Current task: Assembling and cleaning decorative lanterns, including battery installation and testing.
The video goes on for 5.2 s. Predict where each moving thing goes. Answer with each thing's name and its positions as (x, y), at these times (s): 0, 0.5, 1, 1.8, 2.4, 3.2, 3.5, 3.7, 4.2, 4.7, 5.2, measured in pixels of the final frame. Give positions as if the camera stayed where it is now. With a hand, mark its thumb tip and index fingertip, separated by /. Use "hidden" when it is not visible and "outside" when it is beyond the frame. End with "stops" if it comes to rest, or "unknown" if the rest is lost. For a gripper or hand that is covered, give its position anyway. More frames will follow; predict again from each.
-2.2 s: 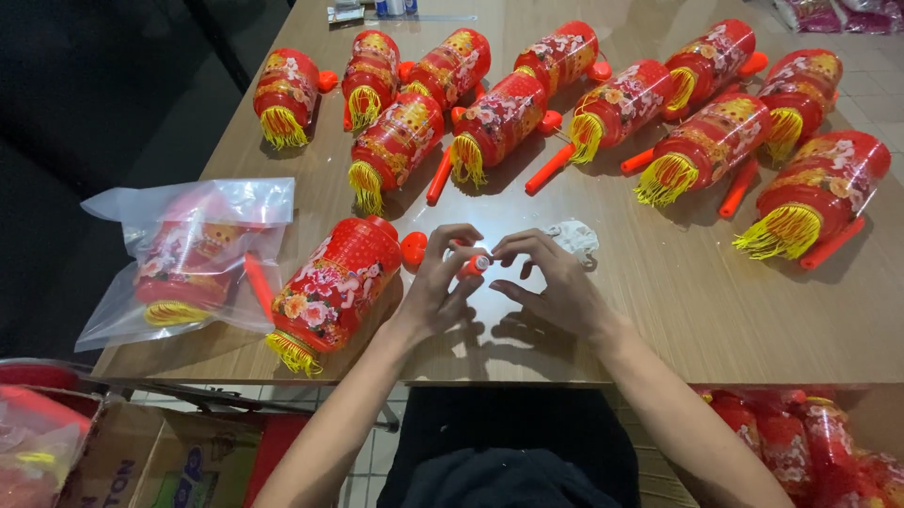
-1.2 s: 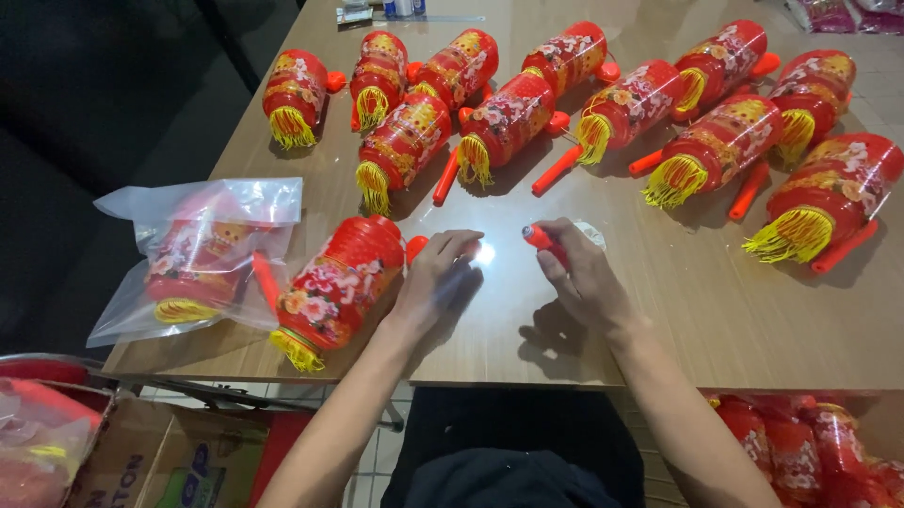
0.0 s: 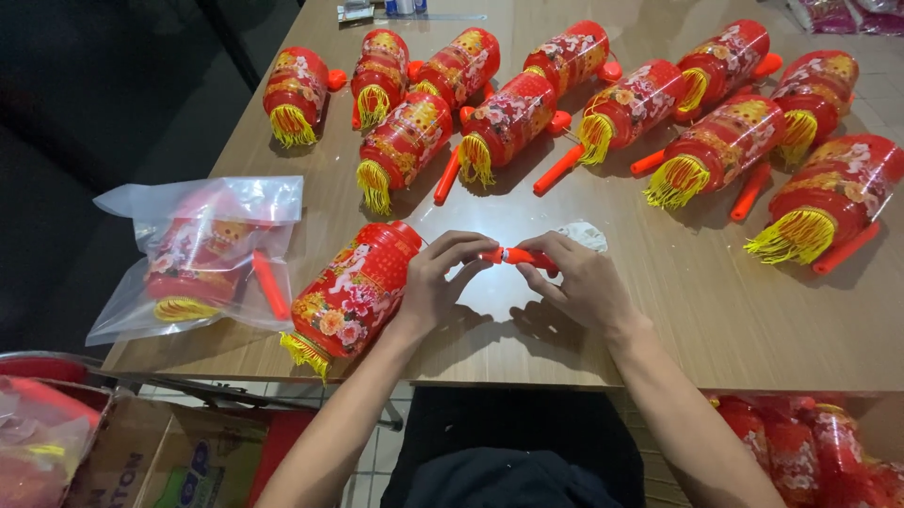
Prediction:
red tubular lantern handle: (534, 258) (524, 261) (515, 265) (519, 268) (524, 268) (519, 272) (519, 273) (519, 259) stops
small red handle cap on a wire: (493, 255) (485, 258) (478, 260) (474, 265) (478, 264) (481, 264) (483, 264) (472, 252) stops
left hand: (489, 261)/(498, 244) (494, 265)/(500, 244) (494, 269)/(498, 250) (499, 271)/(497, 254) (499, 275)/(505, 254) (499, 278)/(506, 256) (500, 277)/(507, 257) (490, 267)/(494, 246) (491, 266)/(494, 245) (503, 277)/(499, 243) (497, 271)/(499, 250)
right hand: (519, 266)/(519, 248) (514, 271)/(515, 250) (517, 273)/(516, 260) (517, 279)/(514, 260) (515, 277)/(515, 250) (509, 284)/(512, 255) (510, 285)/(513, 263) (517, 278)/(522, 247) (526, 266)/(530, 249) (536, 257)/(541, 261) (529, 262)/(532, 247)

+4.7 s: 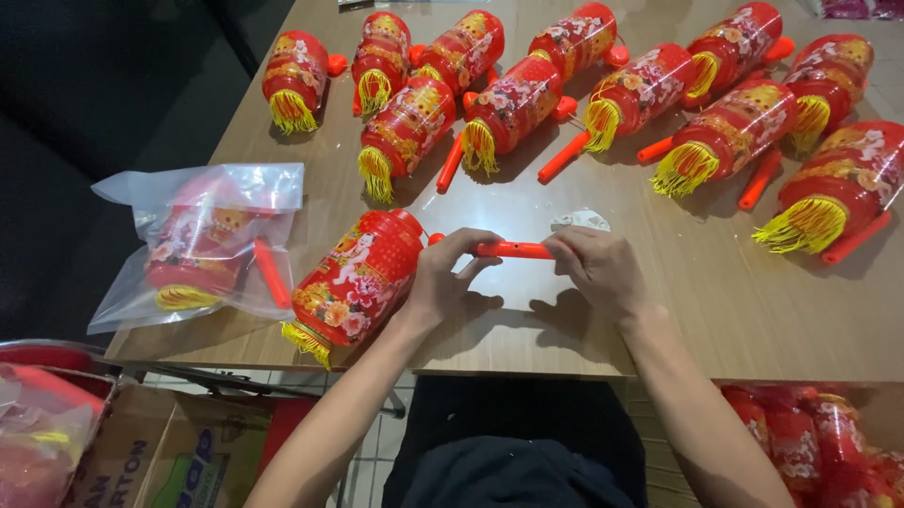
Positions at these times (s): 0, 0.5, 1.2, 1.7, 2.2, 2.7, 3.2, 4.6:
red floral lantern with yellow tassel: (359, 278) (359, 278) (359, 278) (359, 278) (380, 267) (492, 238) (500, 231) hidden
red tubular lantern handle: (524, 250) (528, 249) (526, 254) (532, 267) (547, 242) (577, 222) (576, 214) (566, 213)
small red handle cap on a wire: (480, 248) (481, 246) (480, 254) (500, 239) (521, 223) (559, 199) (573, 189) (562, 185)
left hand: (507, 268)/(503, 233) (501, 262)/(503, 239) (498, 267)/(498, 248) (503, 283)/(507, 261) (419, 293)/(383, 216) (491, 199)/(454, 156) (469, 189)/(486, 175) unknown
right hand: (541, 247)/(546, 251) (533, 252)/(537, 237) (532, 259)/(533, 246) (525, 279)/(513, 268) (541, 254)/(539, 244) (573, 226)/(552, 222) (575, 219)/(555, 230) (575, 203)/(549, 218)

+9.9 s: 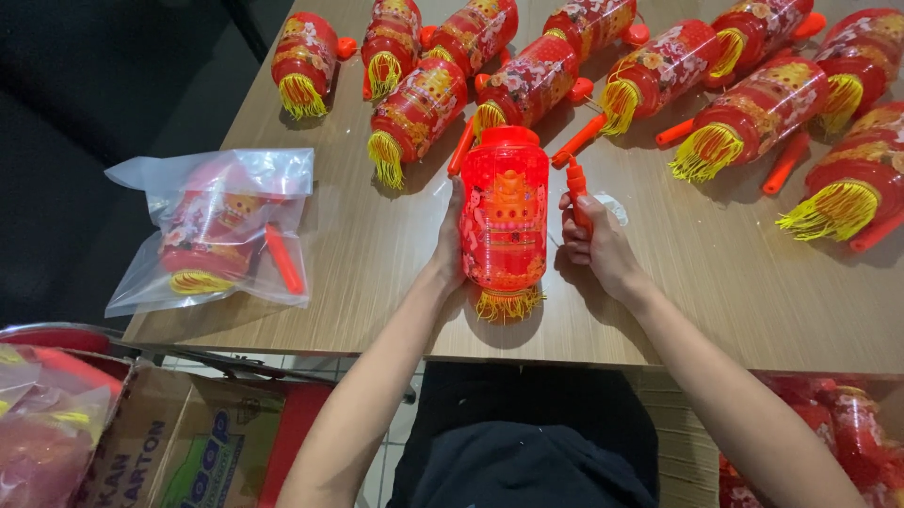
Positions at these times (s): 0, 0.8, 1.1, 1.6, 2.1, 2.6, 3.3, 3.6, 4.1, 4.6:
red floral lantern with yellow tassel: hidden hidden hidden (501, 202) (444, 223) (412, 228) stops
red tubular lantern handle: (579, 198) (579, 198) (579, 198) (578, 205) (570, 228) (563, 229) (561, 227) (560, 227) (558, 228) (564, 221)
small red handle cap on a wire: (573, 168) (574, 168) (575, 168) (570, 175) (535, 211) hidden hidden hidden hidden hidden
right hand: (583, 191)/(559, 206) (583, 193)/(559, 207) (585, 189)/(560, 207) (577, 197)/(556, 207) (553, 229)/(556, 202) (557, 239)/(551, 218) (567, 224)/(562, 212) (565, 229)/(571, 210) (568, 221)/(557, 216) (569, 225)/(576, 217)

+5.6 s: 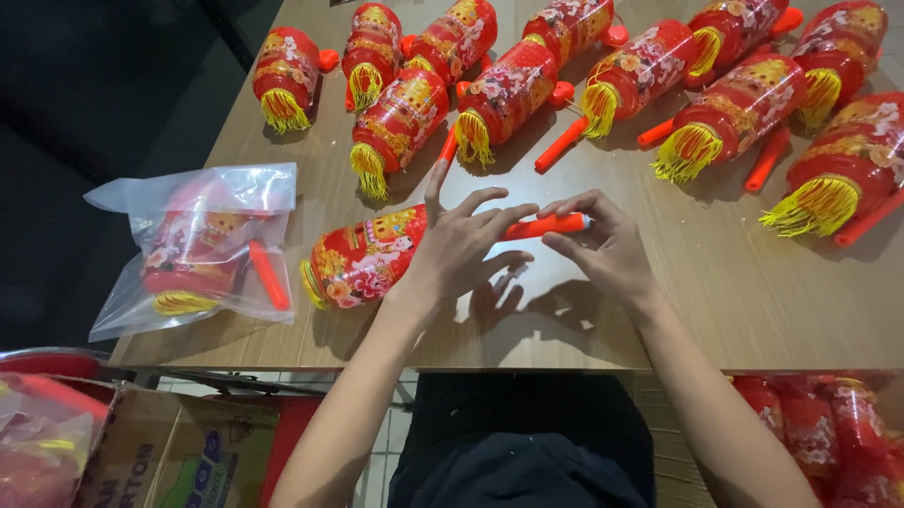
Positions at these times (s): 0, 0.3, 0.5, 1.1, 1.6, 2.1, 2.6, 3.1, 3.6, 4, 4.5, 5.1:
red tubular lantern handle: (542, 226) (519, 215) (507, 205) (471, 209) (485, 230) (581, 238) (585, 236) (572, 244) (572, 249) (570, 251) (571, 258) (564, 261)
blue and white battery: (586, 220) (570, 220) (564, 214) (541, 285) (558, 289) stops
blue and white battery: hidden hidden hidden (576, 261) (572, 279) stops
left hand: (529, 255)/(528, 206) (510, 223)/(514, 197) (502, 218)/(504, 191) (468, 220)/(460, 196) (480, 241)/(472, 219) (558, 288)/(541, 237) (527, 247)/(527, 231) (520, 247)/(524, 226) (521, 252)/(524, 230) (531, 259)/(532, 234) (527, 267)/(531, 246) (527, 272)/(532, 252)
right hand: (545, 237)/(557, 212) (556, 219)/(552, 197) (561, 217)/(558, 202) (544, 263)/(540, 257) (570, 294)/(569, 253) (575, 242)/(576, 212) (571, 242)/(574, 218) (573, 248)/(573, 237) (569, 254)/(569, 244) (562, 258)/(564, 238) (563, 264)/(566, 252) (568, 259)/(571, 262)

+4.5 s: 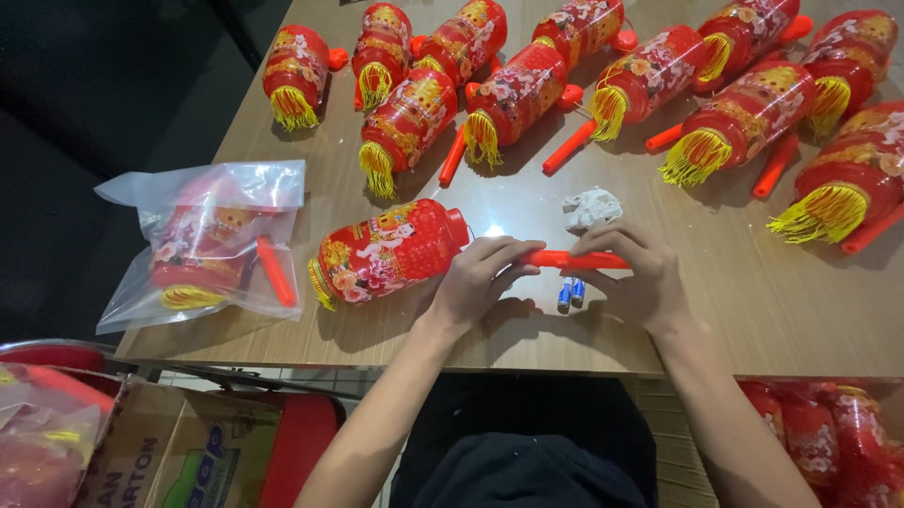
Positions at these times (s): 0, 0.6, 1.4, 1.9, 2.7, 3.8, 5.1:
red floral lantern with yellow tassel: (388, 251) (388, 251) (388, 251) (388, 251) (388, 251) (248, 115) hidden
red tubular lantern handle: (579, 260) (572, 263) (572, 262) (579, 252) (576, 257) (371, 142) hidden
small red handle cap on a wire: (530, 257) (531, 261) (527, 258) (524, 252) (525, 256) (343, 80) hidden
left hand: (535, 268)/(539, 247) (535, 273)/(540, 253) (535, 265)/(545, 247) (532, 262)/(539, 240) (533, 260)/(536, 242) (282, 132)/(263, 121) (446, 129)/(451, 123)
right hand: (571, 265)/(574, 254) (576, 261)/(579, 264) (573, 260)/(578, 252) (575, 264)/(586, 232) (575, 265)/(581, 245) (388, 157)/(392, 153) (492, 179)/(499, 174)

